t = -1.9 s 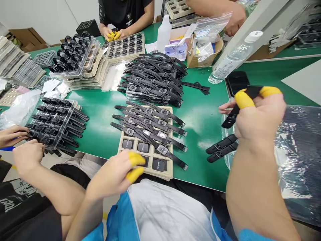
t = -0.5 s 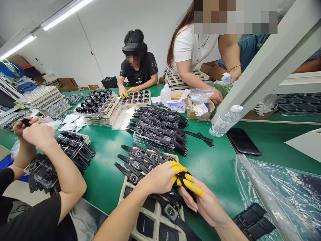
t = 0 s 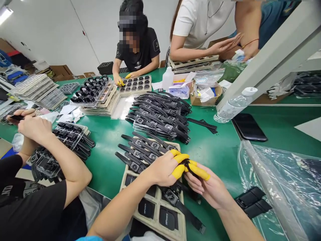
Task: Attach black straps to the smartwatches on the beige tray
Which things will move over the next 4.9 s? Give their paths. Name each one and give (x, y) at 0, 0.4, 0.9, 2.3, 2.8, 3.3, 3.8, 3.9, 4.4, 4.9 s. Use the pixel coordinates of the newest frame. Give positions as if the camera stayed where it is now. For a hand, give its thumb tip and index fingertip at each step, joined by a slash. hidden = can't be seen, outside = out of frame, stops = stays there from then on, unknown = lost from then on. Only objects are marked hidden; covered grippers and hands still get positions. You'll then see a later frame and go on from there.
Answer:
black smartwatch body: (185, 163) (183, 164) (184, 162) (142, 134) (188, 165) (190, 164) (189, 164) (189, 164) (159, 161) (148, 194)
black watch strap pair: (192, 171) (192, 170) (194, 169) (176, 153) (196, 171) (197, 173) (196, 173) (195, 174) (172, 169) (158, 202)
left hand: (182, 168)/(189, 158) (179, 166)/(187, 161) (176, 166)/(183, 162) (154, 134)/(147, 131) (174, 164)/(192, 156) (180, 165)/(194, 156) (183, 168)/(192, 158) (184, 169)/(195, 158) (150, 159)/(156, 154) (129, 179)/(135, 183)
right hand: (191, 163)/(191, 174) (186, 164)/(186, 172) (187, 162)/(187, 169) (192, 166)/(193, 170) (188, 169)/(186, 171) (194, 165)/(192, 167) (189, 164)/(189, 167) (190, 165)/(189, 168) (178, 176)/(175, 173) (171, 207)/(168, 208)

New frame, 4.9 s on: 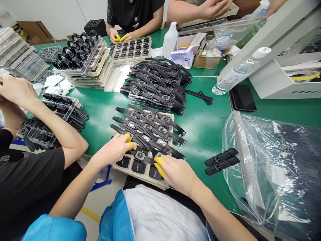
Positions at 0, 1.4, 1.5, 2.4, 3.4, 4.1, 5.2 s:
black smartwatch body: hidden (123, 133) (128, 132) (171, 124) (170, 125) (169, 128) (141, 106)
black watch strap pair: (223, 165) (217, 157) (213, 156) (175, 141) (175, 140) (175, 138) (166, 132)
left hand: (124, 146)/(129, 149) (117, 138)/(120, 131) (124, 137)/(127, 130) (164, 129)/(177, 122) (163, 130)/(177, 122) (168, 129)/(175, 125) (151, 102)/(146, 103)
right hand: (160, 165)/(157, 166) (218, 150)/(225, 153) unknown

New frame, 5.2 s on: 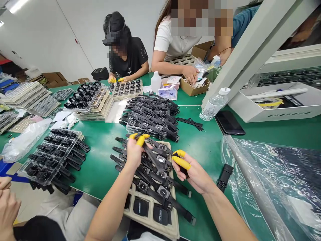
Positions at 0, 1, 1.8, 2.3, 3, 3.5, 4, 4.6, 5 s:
black smartwatch body: (138, 139) (169, 158) (151, 155) (125, 181) stops
black smartwatch body: (161, 214) (161, 214) (161, 214) (161, 214) (161, 214) (162, 212) (156, 157) (169, 160) (171, 161)
black watch strap pair: (166, 163) (175, 167) (165, 163) (132, 203) (112, 174) stops
black watch strap pair: (225, 177) (225, 177) (225, 177) (225, 177) (199, 164) (195, 157) (197, 159) (179, 166) (180, 168)
left hand: (146, 136)/(142, 135) (168, 161)/(174, 153) (142, 151)/(149, 145) (114, 180)/(119, 185) (115, 173)/(116, 172) (169, 228)/(167, 214) (160, 162)/(160, 157) (161, 163)/(175, 155) (168, 165)/(176, 156)
right hand: (174, 157)/(172, 161) (171, 160)/(177, 171) (168, 163)/(166, 165) unknown

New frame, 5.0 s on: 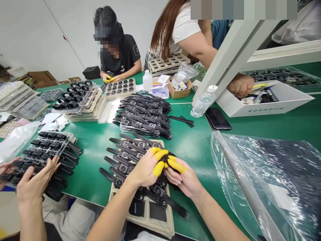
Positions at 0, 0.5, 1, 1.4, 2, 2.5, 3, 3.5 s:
black smartwatch body: (165, 159) (160, 158) (125, 142) (161, 162) (164, 162) (163, 162) (164, 162) (169, 159)
black watch strap pair: (173, 166) (170, 170) (150, 164) (166, 173) (168, 172) (169, 173) (168, 174) (173, 175)
left hand: (162, 163)/(169, 154) (162, 162)/(165, 152) (135, 139)/(133, 138) (158, 165)/(169, 155) (162, 166)/(170, 155) (161, 167)/(168, 158) (161, 166)/(168, 156) (161, 165)/(169, 149)
right hand: (169, 159)/(169, 167) (169, 160)/(164, 164) (164, 164)/(165, 170) (162, 165)/(164, 171) (166, 160)/(169, 168) (163, 161)/(166, 166) (164, 160)/(166, 165) (170, 165)/(169, 163)

